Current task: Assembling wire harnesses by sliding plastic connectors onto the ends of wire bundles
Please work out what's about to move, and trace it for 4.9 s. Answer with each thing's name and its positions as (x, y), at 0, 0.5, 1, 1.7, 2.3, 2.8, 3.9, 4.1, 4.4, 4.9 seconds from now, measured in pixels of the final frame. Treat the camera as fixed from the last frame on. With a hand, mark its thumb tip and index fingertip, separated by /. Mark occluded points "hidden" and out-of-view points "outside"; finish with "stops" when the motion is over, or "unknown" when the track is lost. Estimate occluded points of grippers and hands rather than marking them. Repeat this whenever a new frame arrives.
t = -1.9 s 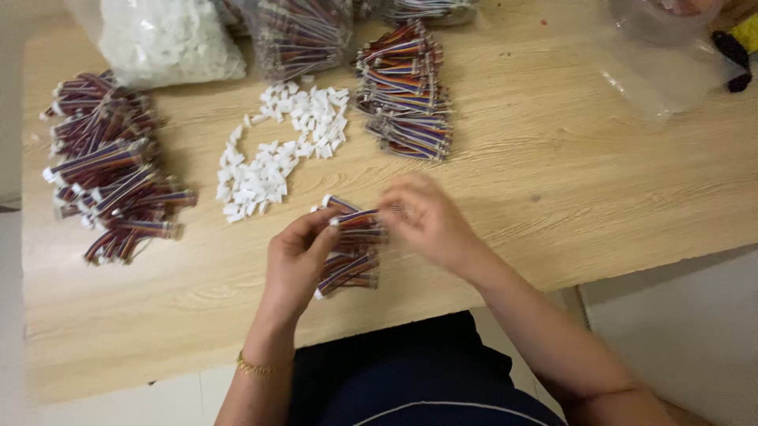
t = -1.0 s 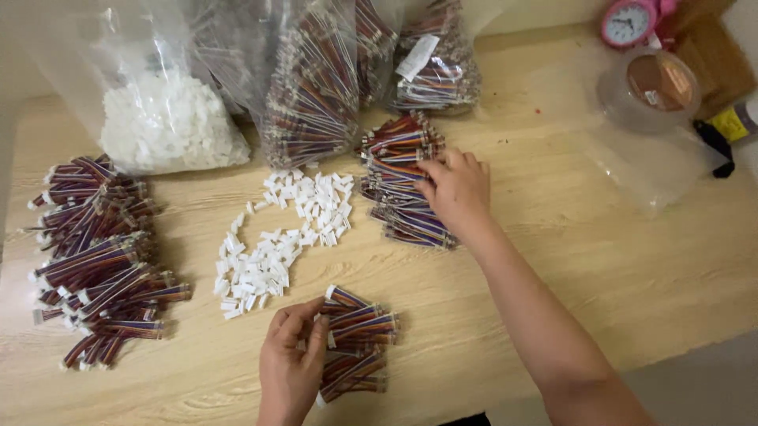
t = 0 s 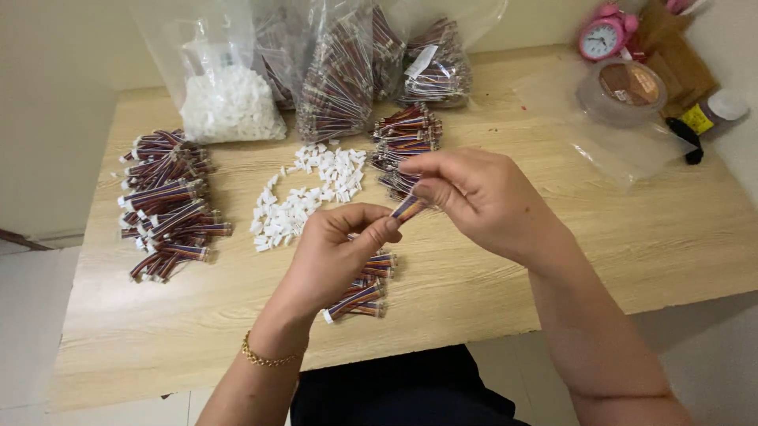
multicolored wire bundle: (405, 209) (400, 228) (390, 225) (392, 224) (394, 241) (396, 252) (394, 241) (390, 234) (387, 229) (377, 248)
left hand: (395, 222)/(398, 235) (394, 238)/(399, 244) (388, 240)/(393, 237) (383, 236)/(387, 244) (380, 251)/(382, 252) (382, 253)/(384, 262) (354, 213)/(347, 200) (348, 212)/(343, 201) (334, 207)/(334, 201) (354, 245)/(357, 232)
right hand: (420, 186)/(407, 165) (413, 220)/(398, 199) (398, 218)/(388, 197) (402, 216)/(396, 199) (412, 232)/(403, 219) (404, 247)/(412, 244) (396, 242)/(395, 245) (392, 237)/(392, 240) (386, 228)/(387, 233) (376, 248)/(380, 252)

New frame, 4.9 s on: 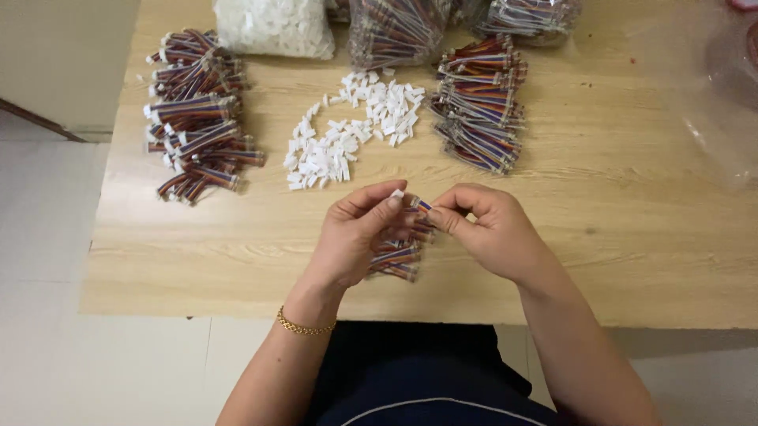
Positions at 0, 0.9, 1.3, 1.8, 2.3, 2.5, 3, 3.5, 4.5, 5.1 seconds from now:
multicolored wire bundle: (429, 211) (432, 249) (427, 254) stops
small white plastic connector: (398, 194) (407, 230) (407, 239) stops
left hand: (400, 202)/(405, 186) (394, 229)/(407, 218) (399, 241)/(412, 228) (396, 239)/(407, 221) (398, 239)/(410, 223) stops
right hand: (428, 212)/(431, 216) (434, 252)/(435, 259) (432, 256)/(432, 265) (429, 258)/(430, 267) (430, 259)/(430, 268) (430, 261)/(430, 270) (430, 260)/(436, 272) (428, 257)/(433, 266) (426, 256)/(424, 264) (427, 257)/(432, 264)

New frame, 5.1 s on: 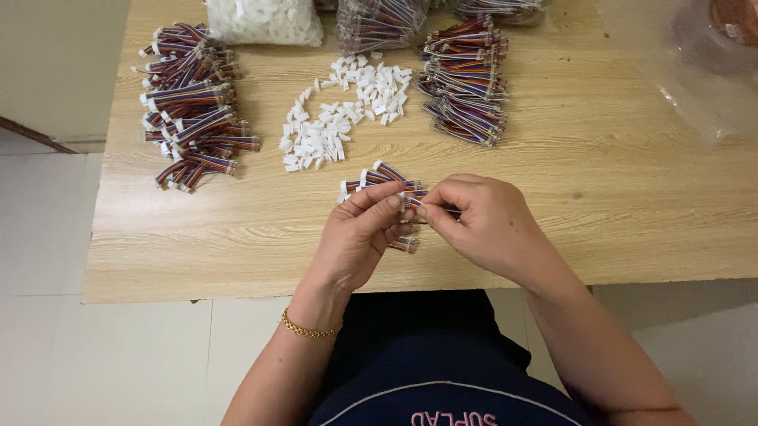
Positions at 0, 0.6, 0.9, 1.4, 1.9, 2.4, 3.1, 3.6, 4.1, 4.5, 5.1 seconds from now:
multicolored wire bundle: (424, 205) (426, 205) (432, 208) (424, 229) (434, 260) (434, 263) (421, 233) (418, 218) (419, 226) stops
small white plastic connector: (403, 202) (403, 203) (408, 206) (402, 224) (412, 244) (411, 248) (401, 224) (402, 215) (402, 222) stops
left hand: (400, 201)/(403, 185) (400, 202)/(405, 186) (403, 207)/(406, 190) (399, 222)/(404, 204) (408, 245)/(416, 223) (409, 249)/(416, 229) (398, 226)/(403, 209) (400, 218)/(403, 203) (402, 221)/(406, 205) (404, 226)/(406, 209) (410, 226)/(411, 208)
right hand: (425, 207)/(431, 214) (427, 208)/(431, 218) (433, 213)/(433, 217) (429, 233)/(430, 236) (436, 262)/(441, 266) (440, 264)/(444, 269) (425, 232)/(429, 238) (424, 223)/(423, 223) (425, 226)/(429, 230) (429, 231)/(431, 234) (426, 228)/(435, 232)

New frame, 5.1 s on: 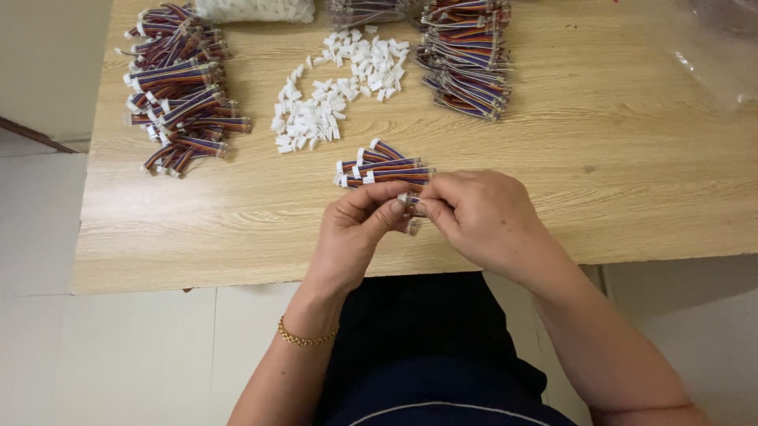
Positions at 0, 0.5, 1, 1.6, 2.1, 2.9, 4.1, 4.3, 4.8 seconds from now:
right hand: (425, 201)/(435, 206) (426, 204)/(442, 213) (429, 210)/(438, 217) (430, 204)/(441, 216) (429, 209)/(440, 215) stops

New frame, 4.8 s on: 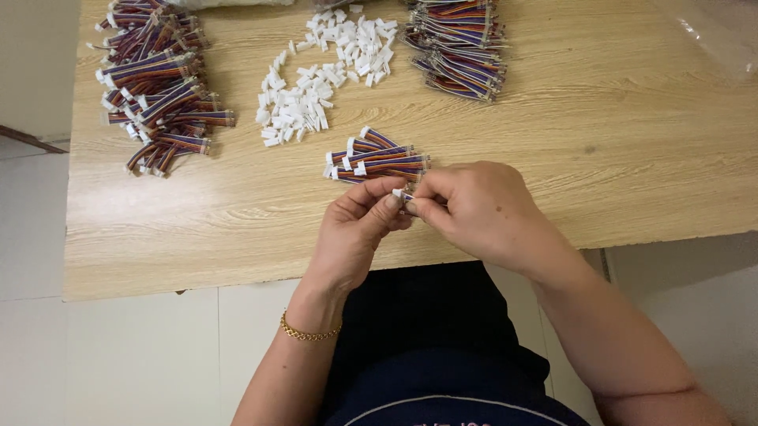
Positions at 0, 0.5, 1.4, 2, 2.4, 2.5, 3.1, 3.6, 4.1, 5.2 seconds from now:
multicolored wire bundle: (413, 199) (412, 200) (412, 201) (408, 203) (379, 206) (378, 206) (365, 209) (370, 210) (387, 208) (387, 208)
small white plastic connector: (398, 193) (397, 193) (397, 194) (393, 198) (367, 200) (365, 201) (354, 203) (358, 204) (368, 202) (372, 202)
left hand: (396, 195)/(401, 181) (398, 195)/(403, 186) (397, 196)/(402, 187) (393, 199)/(401, 191) (365, 201)/(376, 196) (363, 203)/(374, 198) (354, 206)/(364, 199) (356, 205)/(367, 200) (367, 203)/(376, 199) (372, 203)/(381, 198)
right hand: (419, 201)/(427, 207) (420, 199)/(429, 207) (418, 198)/(420, 202) (412, 201)/(418, 206) (383, 210)/(386, 207) (382, 208)/(385, 205) (369, 211)/(374, 211) (372, 214)/(376, 211) (389, 199)/(387, 202) (384, 210)/(387, 210)

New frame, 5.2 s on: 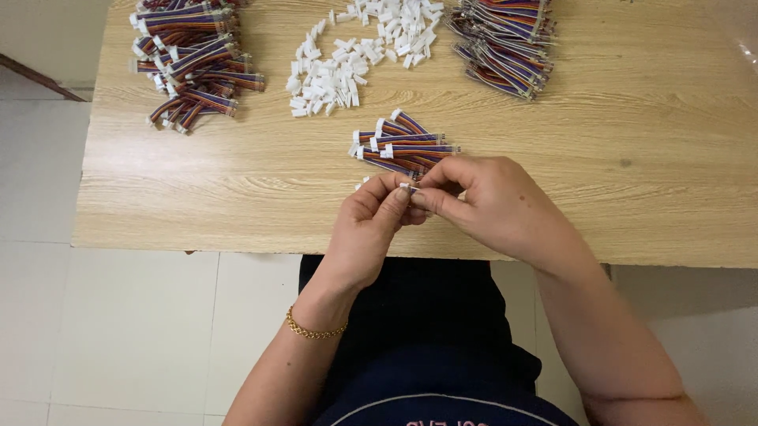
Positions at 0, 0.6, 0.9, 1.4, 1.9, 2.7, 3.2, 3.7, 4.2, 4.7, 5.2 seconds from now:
right hand: (422, 195)/(423, 196) (427, 189)/(437, 195) (430, 186)/(440, 193) (426, 188)/(442, 187) (423, 190)/(434, 194) (428, 191)/(440, 199) (435, 191)/(442, 201) (430, 189)/(429, 196) (426, 188)/(435, 192) stops

